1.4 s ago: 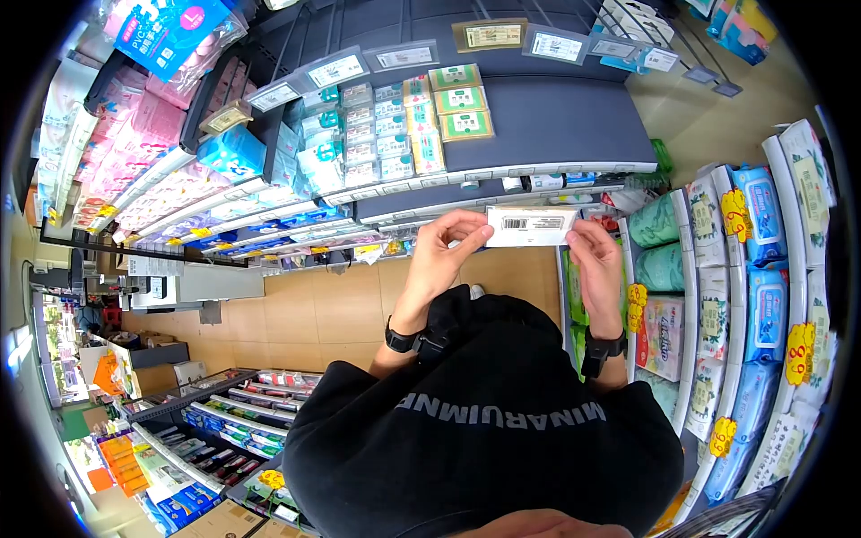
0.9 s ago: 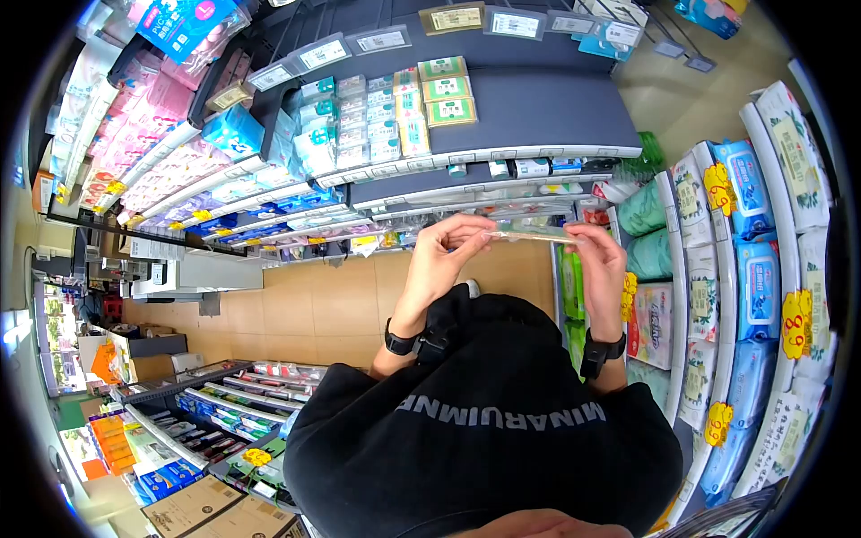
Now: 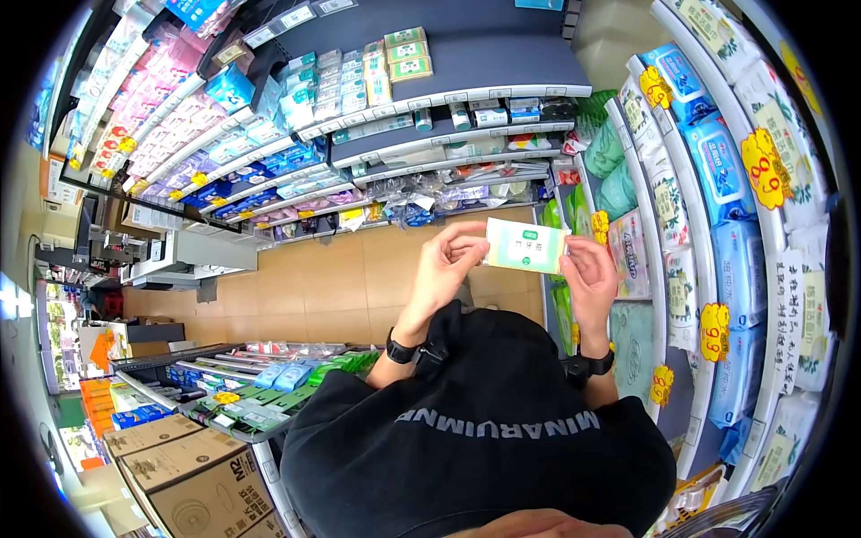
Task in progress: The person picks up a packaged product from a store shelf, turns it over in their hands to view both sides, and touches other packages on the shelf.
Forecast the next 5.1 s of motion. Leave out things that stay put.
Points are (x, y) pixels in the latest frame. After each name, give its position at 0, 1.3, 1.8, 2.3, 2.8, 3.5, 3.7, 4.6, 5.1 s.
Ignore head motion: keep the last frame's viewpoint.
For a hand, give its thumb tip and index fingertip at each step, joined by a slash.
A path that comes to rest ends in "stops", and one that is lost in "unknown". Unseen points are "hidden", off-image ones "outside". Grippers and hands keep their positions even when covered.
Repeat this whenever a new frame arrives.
green and white toothpick pack: (525, 246) (467, 409) (509, 467) (577, 501) (637, 499) (671, 454) (676, 446) (671, 444) (670, 440)
left hand: (485, 247)/(484, 226) (434, 396)/(438, 388) (487, 456)/(495, 442) (565, 491)/(576, 478) (633, 490)/(640, 478) (673, 447)/(674, 440) (681, 438)/(681, 432) (665, 459)/(684, 440) (666, 461)/(681, 442)
right hand: (562, 260)/(571, 242) (503, 441)/(504, 430) (529, 498)/(533, 488) (578, 527)/(584, 520) (621, 526)/(633, 522) (627, 535)/(642, 529) stops

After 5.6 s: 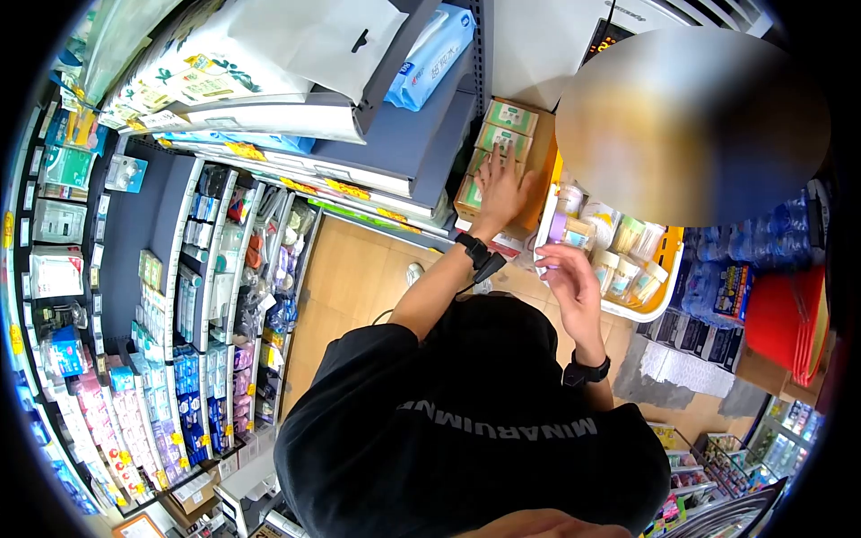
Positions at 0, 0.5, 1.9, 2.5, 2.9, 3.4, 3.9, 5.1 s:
left hand: (530, 177)/(509, 148) (487, 240)/(485, 206) (202, 488)/(189, 475) (155, 534)/(131, 516) (123, 498)/(104, 482) (146, 366)/(140, 361) (168, 350)/(167, 345) (138, 327)/(139, 323)
right hand: (550, 275)/(547, 250) (519, 278)/(509, 256) (257, 416)/(245, 405) (218, 370)/(208, 359) (186, 329)/(179, 322) (181, 294)/(177, 289) (172, 306)/(168, 304) (155, 290)/(150, 282)

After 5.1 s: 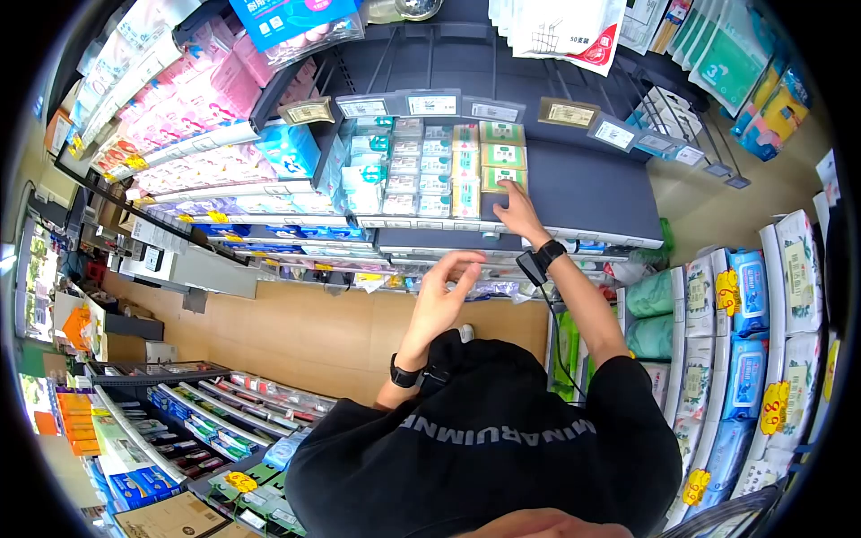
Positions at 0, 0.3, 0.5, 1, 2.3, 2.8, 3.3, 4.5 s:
green and white toothpick pack: (504, 179) (504, 179) (504, 179) (504, 182) (512, 199) (528, 246) (522, 258) (573, 330)
left hand: (476, 270)/(481, 262) (459, 260)/(465, 256) (459, 257)/(465, 253) (462, 254)/(468, 250) (469, 258)/(468, 247) (495, 271)/(483, 232) (491, 270)/(486, 229) (539, 337)/(539, 305)
right hand: (495, 205)/(500, 183) (493, 200)/(498, 176) (495, 203)/(499, 179) (499, 199)/(498, 177) (506, 218)/(511, 175) (533, 268)/(557, 207) (538, 280)/(561, 226) (592, 354)/(616, 303)

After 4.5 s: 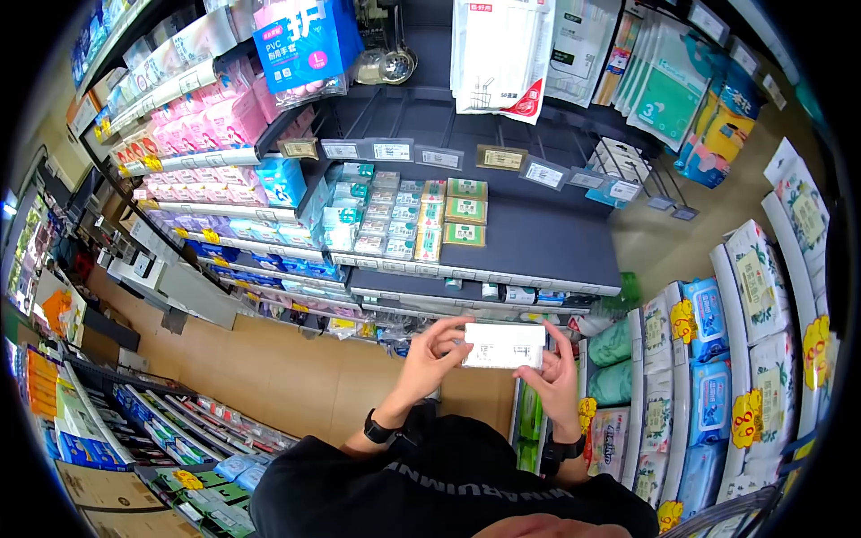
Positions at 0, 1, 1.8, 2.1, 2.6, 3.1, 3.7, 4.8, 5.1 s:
green and white toothpick pack: (504, 346) (520, 433) (500, 447) (500, 449) (491, 453) (493, 451) (512, 464) (503, 447) (505, 448)
left hand: (469, 348)/(471, 321) (488, 431)/(492, 408) (471, 426)/(467, 429) (473, 427)/(463, 438) (462, 429)/(453, 442) (464, 428)/(456, 439) (493, 457)/(497, 453) (476, 442)/(480, 433) (475, 446)/(479, 433)
right hand: (523, 368)/(546, 322) (540, 452)/(560, 414) (522, 469)/(527, 444) (523, 472)/(528, 448) (514, 478)/(522, 451) (515, 476)/(522, 450) (547, 458)/(545, 447) (529, 463)/(533, 448) (534, 464)/(537, 451)

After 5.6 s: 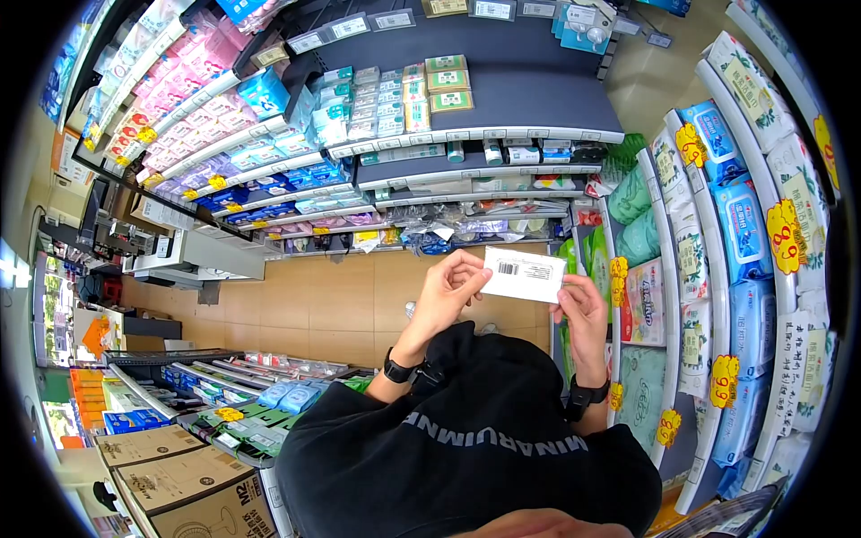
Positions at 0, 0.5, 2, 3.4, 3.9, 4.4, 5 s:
green and white toothpick pack: (523, 274) (522, 276) (517, 293) (457, 415) (505, 482) (578, 531) (640, 529)
left hand: (488, 274)/(485, 270) (485, 275)/(485, 272) (476, 288)/(484, 280) (419, 418)/(425, 403) (475, 477)/(481, 462) (568, 524)/(577, 511) (640, 517)/(645, 511)
right hand: (561, 292)/(560, 279) (560, 294)/(559, 282) (563, 302)/(560, 285) (496, 431)/(515, 410) (524, 503)/(551, 492) outside outside

